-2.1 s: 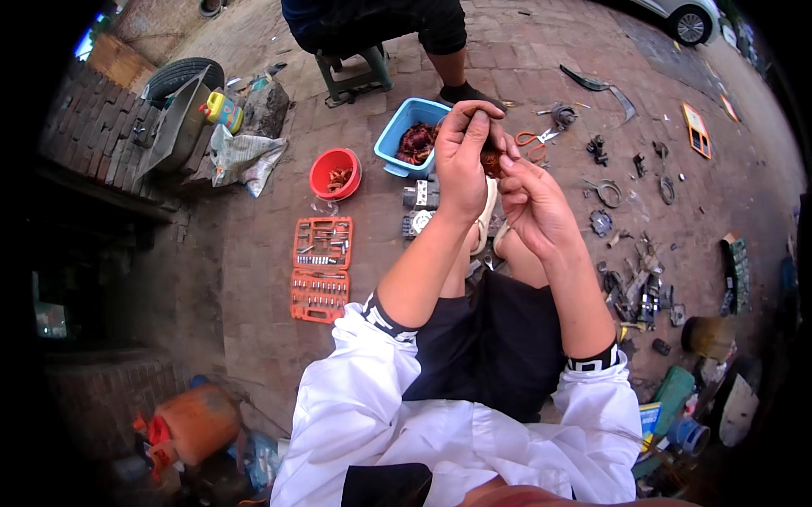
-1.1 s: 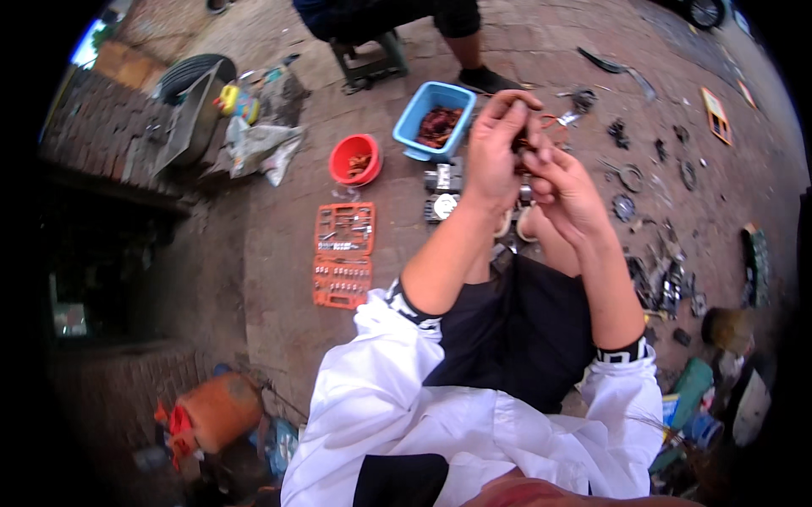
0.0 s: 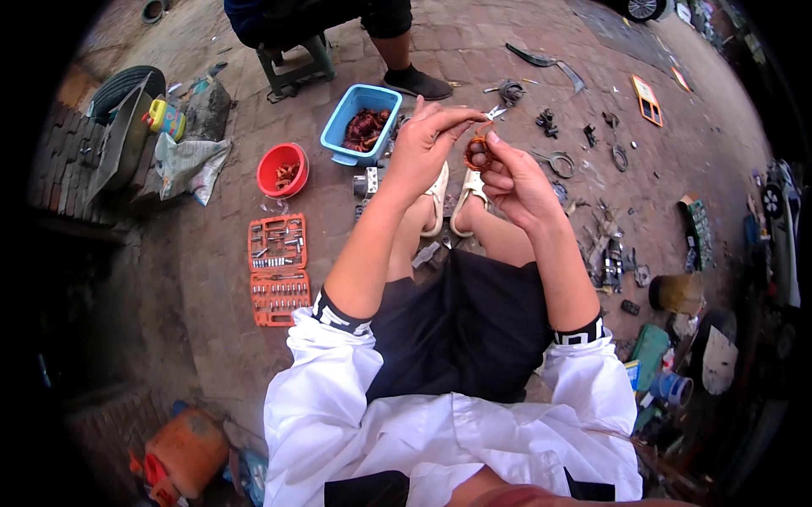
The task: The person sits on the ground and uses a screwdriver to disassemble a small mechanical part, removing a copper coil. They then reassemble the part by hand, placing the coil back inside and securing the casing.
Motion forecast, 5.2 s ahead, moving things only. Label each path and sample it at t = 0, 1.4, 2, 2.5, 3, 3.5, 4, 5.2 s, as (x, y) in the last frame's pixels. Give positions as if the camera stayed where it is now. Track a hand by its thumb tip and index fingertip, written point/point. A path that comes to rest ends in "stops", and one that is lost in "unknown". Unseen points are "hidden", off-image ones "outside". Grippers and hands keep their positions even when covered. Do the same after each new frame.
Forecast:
copper wire coil: (478, 152) (490, 143) (483, 138) (485, 132) (481, 132) (472, 142) (501, 127) (484, 128)
left hand: (462, 126)/(478, 119) (450, 119)/(452, 117) (445, 114)/(444, 110) (441, 110)/(437, 106) (455, 121)/(451, 115) (454, 125)/(452, 121) (473, 101)/(492, 111) (469, 115)/(494, 128)
right hand: (496, 134)/(477, 149) (499, 132)/(482, 142) (503, 126)/(478, 139) (502, 133)/(481, 134) (495, 138)/(478, 135) (480, 148)/(465, 144) (519, 133)/(500, 128) (506, 131)/(484, 121)

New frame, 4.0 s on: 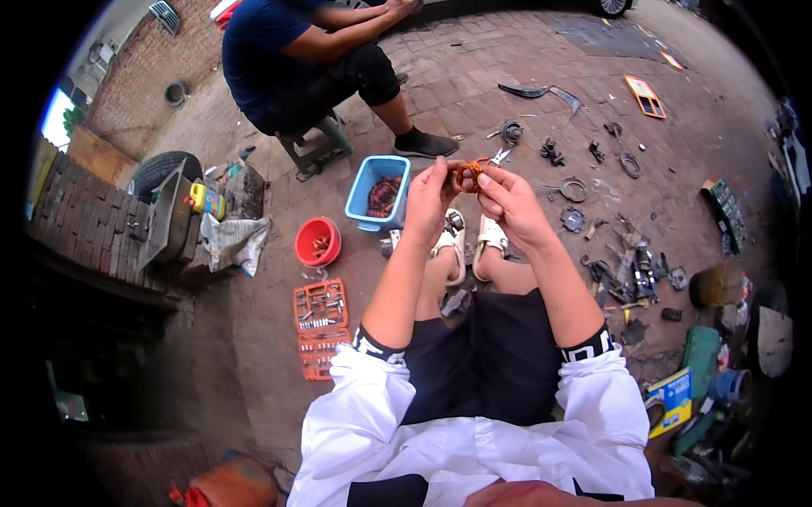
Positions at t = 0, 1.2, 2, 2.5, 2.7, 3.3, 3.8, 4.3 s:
copper wire coil: (469, 175) (452, 181) (485, 150) (446, 193) (451, 168) (453, 174) (455, 179) (459, 182)
small round black and metal motor part: hidden hidden (467, 227) (420, 221) (436, 213) (441, 232) (440, 193) (436, 174)
left hand: (441, 159)/(463, 163) (436, 173)/(464, 177) (467, 193)/(470, 204) (431, 185)/(436, 196) (438, 183)/(447, 190) (437, 201)/(431, 202) (442, 190)/(440, 182) (443, 188)/(435, 161)
right hand: (482, 177)/(467, 176) (469, 178)/(450, 175) (489, 159)/(482, 155) (452, 189)/(446, 198) (464, 163)/(449, 162) (443, 215)/(440, 204) (459, 172)/(454, 179) (462, 174)/(460, 183)

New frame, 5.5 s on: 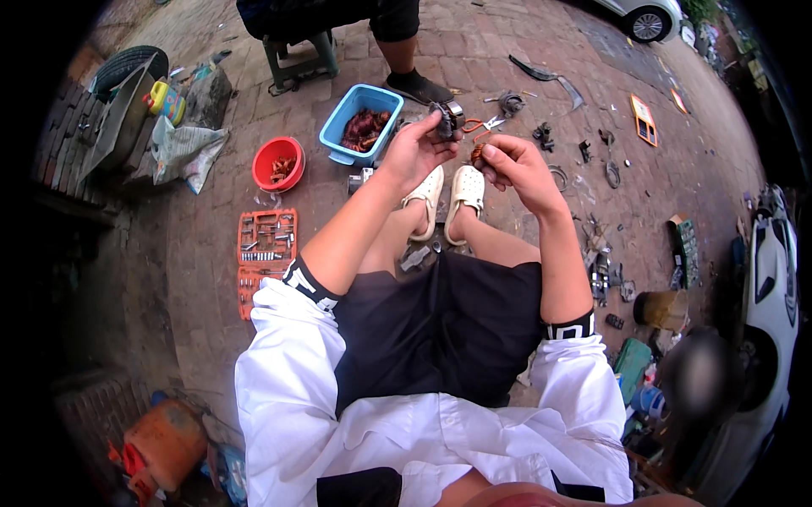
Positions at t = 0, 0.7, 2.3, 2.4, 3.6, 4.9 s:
copper wire coil: (478, 156) (484, 154) (488, 152) (481, 160) (539, 132) (545, 119)
small round black and metal motor part: (447, 120) (461, 139) (464, 144) (464, 144) (485, 152) (474, 161)
left hand: (436, 115)/(453, 121) (468, 155)/(459, 122) (468, 162)/(465, 123) (468, 163)/(464, 123) (482, 162)/(477, 136) (489, 183)/(483, 147)
right hand: (486, 147)/(480, 162) (495, 145)/(484, 160) (497, 149)/(485, 160) (486, 159)/(475, 168) (563, 124)/(545, 135) (557, 127)/(541, 113)

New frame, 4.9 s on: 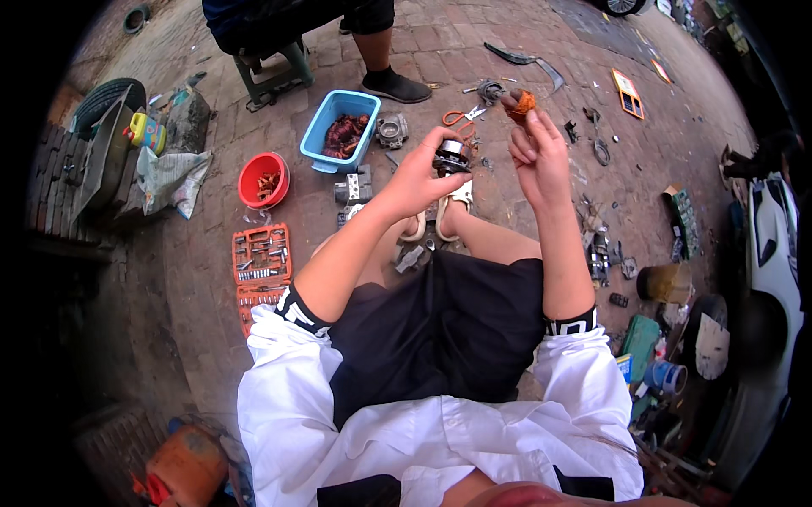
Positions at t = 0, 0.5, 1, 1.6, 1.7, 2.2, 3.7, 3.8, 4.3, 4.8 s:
copper wire coil: (520, 105) (474, 150) (472, 159) (478, 166) (487, 161) (460, 118) (457, 164) (458, 162) (476, 167) (472, 166)
small round black and metal motor part: (452, 158) (426, 142) (448, 164) (458, 173) (463, 178) (438, 151) (434, 166) (429, 158) (437, 169) (439, 172)
left hand: (469, 179)/(459, 142) (448, 161)/(434, 130) (451, 178)/(453, 142) (458, 193)/(452, 160) (459, 196)/(453, 163) (444, 170)/(438, 134) (441, 161)/(447, 150) (442, 162)/(439, 145) (445, 190)/(458, 154) (441, 181)/(451, 153)
right hand: (533, 113)/(515, 100) (466, 164)/(474, 153) (481, 142)/(474, 163) (487, 133)/(480, 162) (498, 125)/(483, 155) (487, 120)/(455, 118) (460, 142)/(460, 167) (459, 141)/(460, 165) (476, 138)/(473, 169) (471, 144)/(472, 165)

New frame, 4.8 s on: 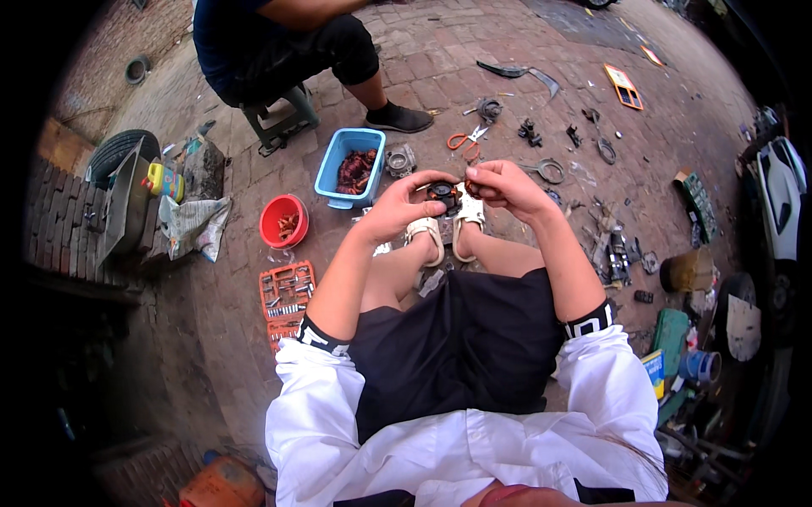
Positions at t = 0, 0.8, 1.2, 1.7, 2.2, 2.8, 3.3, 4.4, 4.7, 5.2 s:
copper wire coil: (473, 188) (463, 186) (476, 181) (497, 152) (454, 211) (496, 134) (484, 173) (518, 130) (506, 176) (515, 136)
small round black and metal motor part: (443, 198) (425, 176) (429, 177) (438, 185) (411, 166) (426, 183) (416, 160) (491, 166) (470, 161) (492, 166)
left hand: (445, 206)/(452, 178) (432, 183)/(430, 157) (430, 171)/(431, 162) (433, 190)/(443, 163) (420, 177)/(412, 145) (431, 194)/(433, 164) (419, 167)/(420, 140) (493, 171)/(488, 143) (477, 162)/(473, 141) (492, 176)/(490, 144)
right hand: (469, 167)/(473, 187) (458, 173)/(461, 188) (454, 181)/(457, 192) (500, 140)/(494, 153) (463, 207)/(460, 218) (504, 141)/(489, 133) (469, 182)/(483, 180) (517, 159)/(516, 136) (503, 167)/(511, 177) (555, 127)/(511, 129)

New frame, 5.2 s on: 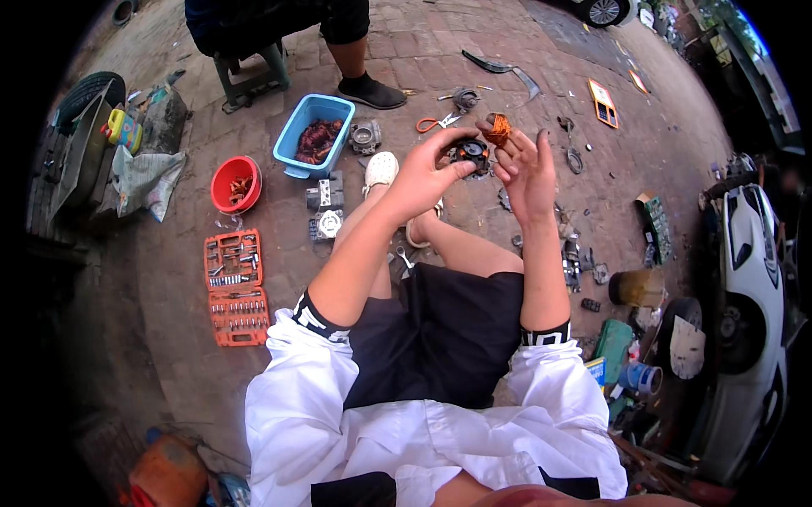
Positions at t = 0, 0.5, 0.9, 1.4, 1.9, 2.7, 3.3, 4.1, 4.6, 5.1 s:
copper wire coil: (499, 129) (499, 123) (496, 134) (460, 194) (520, 118) (491, 146) (477, 140) (456, 131) (456, 151) (456, 155)
small round black and metal motor part: (469, 156) (436, 137) (436, 141) (442, 144) (460, 145) (460, 148) (415, 139) (412, 126) (424, 143) (421, 143)
left hand: (468, 165)/(472, 133) (440, 137)/(432, 119) (438, 138)/(429, 122) (449, 152)/(437, 124) (459, 165)/(454, 117) (465, 162)/(454, 122) (418, 141)/(410, 120) (419, 139)/(399, 104) (434, 152)/(416, 119) (436, 160)/(417, 122)
right hand: (543, 129)/(496, 122) (531, 131)/(496, 120) (511, 139)/(495, 132) (474, 197)/(458, 190) (506, 151)/(513, 120) (493, 146)/(491, 154) (440, 170)/(447, 169) (448, 161)/(458, 138) (449, 155)/(451, 156) (452, 163)/(463, 159)

